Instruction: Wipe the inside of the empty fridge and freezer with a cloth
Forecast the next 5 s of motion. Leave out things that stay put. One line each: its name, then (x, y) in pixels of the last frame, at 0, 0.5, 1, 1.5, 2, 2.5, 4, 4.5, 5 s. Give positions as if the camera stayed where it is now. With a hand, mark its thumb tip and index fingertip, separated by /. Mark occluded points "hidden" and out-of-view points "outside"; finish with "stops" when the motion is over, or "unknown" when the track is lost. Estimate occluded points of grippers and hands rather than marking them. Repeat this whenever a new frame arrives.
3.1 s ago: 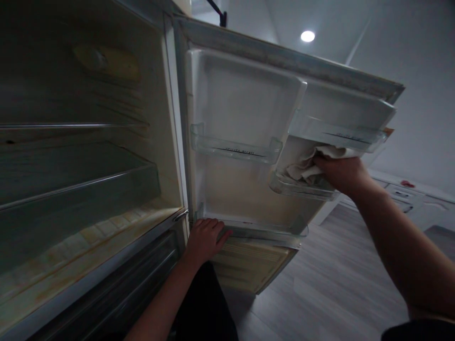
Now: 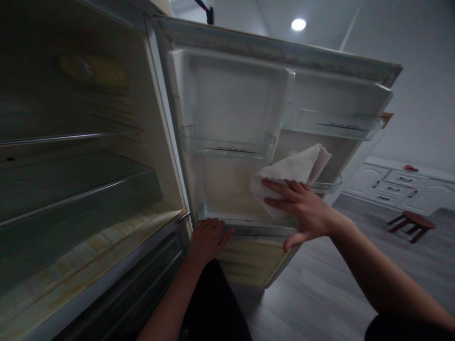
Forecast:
white cloth: (290, 175) (279, 168) (303, 164) (303, 169) (206, 177) (223, 176) (213, 188) (253, 206) (273, 201)
left hand: (231, 230)/(223, 230) (233, 227)/(226, 226) (240, 219)/(232, 221) (240, 220)/(232, 220) (237, 224)/(229, 223) stops
right hand: (275, 231)/(264, 195) (274, 171)/(273, 170) (303, 168)/(302, 166) (301, 177)/(301, 158) (212, 189)/(205, 169) (219, 189)/(217, 163) (221, 207)/(209, 196) (263, 209)/(254, 215) (275, 205)/(276, 208)

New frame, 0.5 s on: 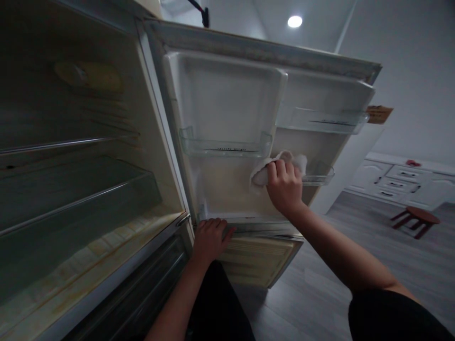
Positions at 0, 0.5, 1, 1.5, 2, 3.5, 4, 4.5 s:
white cloth: (277, 168) (302, 163) (302, 169) (205, 179) (222, 178) (213, 190) (254, 207) (273, 202)
left hand: (233, 228)/(226, 228) (240, 220)/(232, 222) (240, 221)/(232, 222) (237, 225)/(230, 225) stops
right hand: (273, 171)/(271, 170) (302, 167)/(301, 166) (301, 176)/(299, 157) (212, 191)/(204, 171) (219, 191)/(216, 165) (221, 209)/(209, 198) (263, 210)/(255, 215) (276, 205)/(276, 208)

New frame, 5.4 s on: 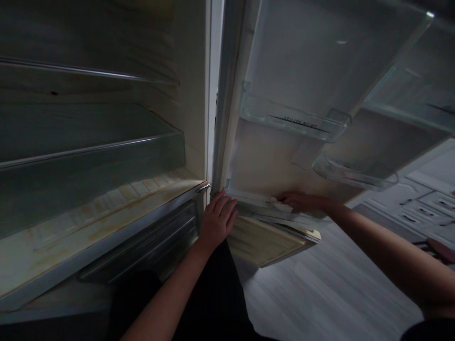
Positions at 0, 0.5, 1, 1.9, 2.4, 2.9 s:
white cloth: (280, 205) (260, 203) (245, 199) (222, 204) (248, 210) (313, 215)
left hand: (234, 213)/(238, 202) (233, 211)/(238, 202) (233, 211)/(236, 202) (192, 225)/(187, 220) (238, 221)/(238, 203) (240, 219)/(243, 200)
right hand: (289, 212)/(278, 209) (268, 211)/(269, 215) (253, 205)/(253, 214) (222, 213)/(227, 193) (260, 218)/(257, 206) (310, 215)/(312, 209)

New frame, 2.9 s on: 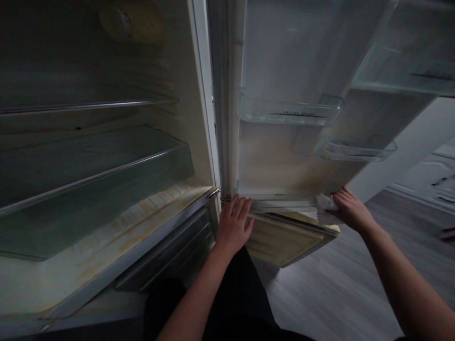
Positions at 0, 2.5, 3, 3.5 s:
white cloth: (327, 207) hidden (265, 219) (306, 228)

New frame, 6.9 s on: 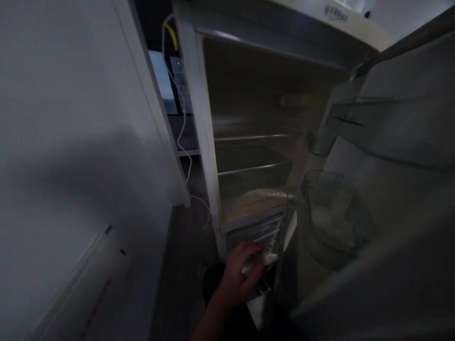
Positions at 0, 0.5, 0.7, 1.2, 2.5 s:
white cloth: hidden (344, 267) (335, 265) (316, 269) (284, 259)
white fridge door with clear racks: hidden (286, 123) (270, 124) (256, 124) (244, 196)
left hand: (261, 267)/(264, 252) (227, 253)/(218, 227) (226, 232)/(207, 213) (226, 219)/(202, 202) (292, 287)/(298, 277)

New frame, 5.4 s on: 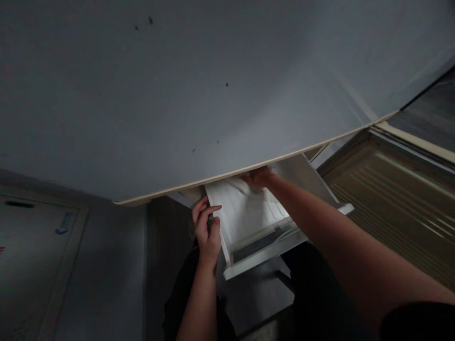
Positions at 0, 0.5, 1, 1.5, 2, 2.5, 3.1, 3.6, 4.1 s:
white cloth: (245, 186) (223, 199) (264, 188) (260, 208) (243, 222) (280, 204) (241, 198) (241, 218) (242, 248)
white plastic freezer drawer: (270, 213) (272, 212) (261, 212) (259, 212) (263, 214) (261, 212) (265, 211) (270, 210) (265, 211)
left hand: (218, 216)/(221, 209) (216, 218)/(221, 212) (216, 218)/(221, 211) (216, 218)/(221, 211) (215, 218)/(221, 212) (216, 218)/(220, 212) (217, 217)/(221, 211) (217, 218)/(221, 211) (219, 219)/(211, 210)
right hand: (244, 177)/(247, 166) (220, 208)/(217, 190) (256, 192)/(256, 177) (275, 217)/(253, 190) (247, 237)/(225, 208) (301, 219)/(271, 191) (244, 201)/(235, 189) unknown

